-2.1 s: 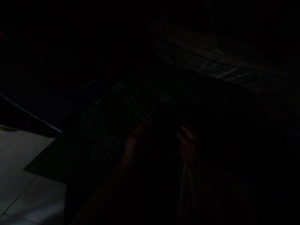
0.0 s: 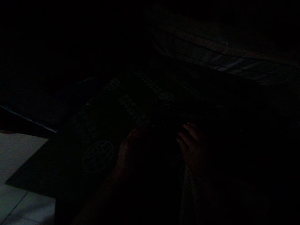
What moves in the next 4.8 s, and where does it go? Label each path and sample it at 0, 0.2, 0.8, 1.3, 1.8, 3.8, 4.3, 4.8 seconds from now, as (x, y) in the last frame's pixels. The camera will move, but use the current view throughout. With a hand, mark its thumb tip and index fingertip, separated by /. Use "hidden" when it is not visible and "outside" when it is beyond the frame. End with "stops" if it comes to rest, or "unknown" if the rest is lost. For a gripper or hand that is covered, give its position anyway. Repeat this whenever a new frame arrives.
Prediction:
black fabric piece: (160, 147) (160, 147) (160, 146) (160, 146) (163, 148) (168, 153) (174, 162) (173, 160)
left hand: (148, 138)/(151, 131) (147, 139)/(150, 131) (148, 139)/(150, 131) (147, 138)/(150, 131) (146, 138)/(150, 130) (178, 161)/(178, 148) (176, 166)/(172, 162) (181, 151)/(181, 157)
right hand: (180, 138)/(177, 135) (179, 137)/(176, 135) (179, 137)/(176, 134) (179, 137)/(176, 134) (188, 133)/(186, 129) unknown

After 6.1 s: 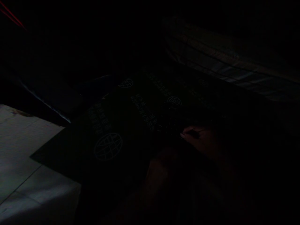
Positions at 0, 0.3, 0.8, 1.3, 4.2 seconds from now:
black fabric piece: (173, 149) (175, 148) (175, 148) (175, 147) (179, 162)
left hand: (185, 164)/(184, 156) (178, 137)/(179, 129) (180, 136)/(182, 130) (182, 138)/(183, 133) (183, 173)/(184, 150)
right hand: (182, 134)/(182, 136) (182, 134)/(181, 136) (184, 135)/(182, 138) (186, 134)/(185, 138) (212, 174)/(202, 162)

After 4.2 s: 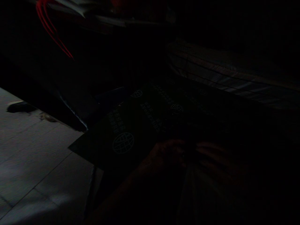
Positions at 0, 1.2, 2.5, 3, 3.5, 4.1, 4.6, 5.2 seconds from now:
black fabric piece: (180, 153) (177, 151) (169, 148) (169, 147) (170, 148) (169, 149) (175, 150) (174, 150)
left hand: (183, 160)/(184, 144) (181, 163)/(183, 152) (161, 141)/(158, 137) (160, 137)/(161, 135) (160, 138)/(162, 136) (162, 140)/(164, 135) (178, 145)/(182, 136) (177, 144)/(181, 136)
right hand: (206, 163)/(198, 153) (185, 164)/(182, 156) (185, 140)/(182, 141) (184, 140)/(182, 140) (185, 140)/(181, 141) (186, 142)/(182, 140) (186, 140)/(183, 142) (185, 140)/(180, 135)

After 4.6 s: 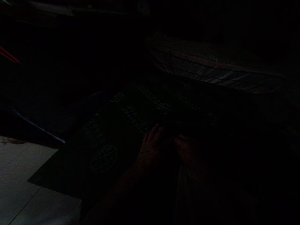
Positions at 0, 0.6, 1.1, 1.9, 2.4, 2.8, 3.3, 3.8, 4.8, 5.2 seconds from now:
right hand: (176, 142)/(173, 144) (175, 142)/(169, 138) (174, 142)/(171, 144) (176, 142)/(174, 145) (174, 142)/(173, 144) (175, 141)/(173, 144) (174, 142)/(173, 144) (175, 142)/(173, 144) (175, 143)/(174, 147) (178, 141)/(172, 140)

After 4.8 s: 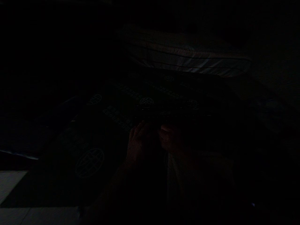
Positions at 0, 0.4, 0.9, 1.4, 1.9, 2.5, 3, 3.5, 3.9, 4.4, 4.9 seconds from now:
black fabric piece: (152, 148) (153, 147) (145, 147) (145, 147) (144, 147) (146, 145) (143, 145) (142, 145) (141, 145) (142, 145) (138, 145)
left hand: (154, 139)/(155, 132) (153, 138)/(153, 130) (133, 135)/(133, 131) (131, 135)/(132, 131) (129, 135)/(131, 132) (129, 136)/(131, 133) (120, 136)/(121, 130) (121, 136)/(121, 130) (121, 136)/(122, 130) (122, 136)/(123, 130) (124, 133)/(122, 131)
right hand: (161, 134)/(161, 137) (163, 131)/(158, 131) (160, 134)/(157, 132) (158, 135)/(156, 133) (159, 134)/(155, 129) (166, 129)/(163, 125) (169, 131)/(163, 129) (163, 136)/(157, 133) (160, 135)/(157, 133) (159, 134)/(156, 130) (152, 139)/(152, 133)

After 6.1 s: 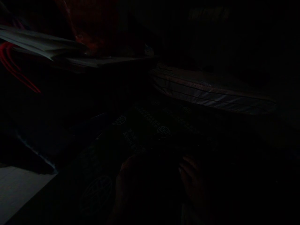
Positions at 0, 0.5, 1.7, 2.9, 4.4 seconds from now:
black fabric piece: (157, 181) (160, 174) (158, 173) (162, 200) (164, 209)
left hand: (141, 160)/(139, 156) (141, 162)/(140, 156) (144, 163)/(142, 158) (167, 185)/(168, 178) (169, 193)/(169, 186)
right hand: (183, 169)/(179, 166) (187, 137)/(184, 138) (180, 134)/(178, 134) (173, 180)/(168, 182) (174, 192)/(171, 190)

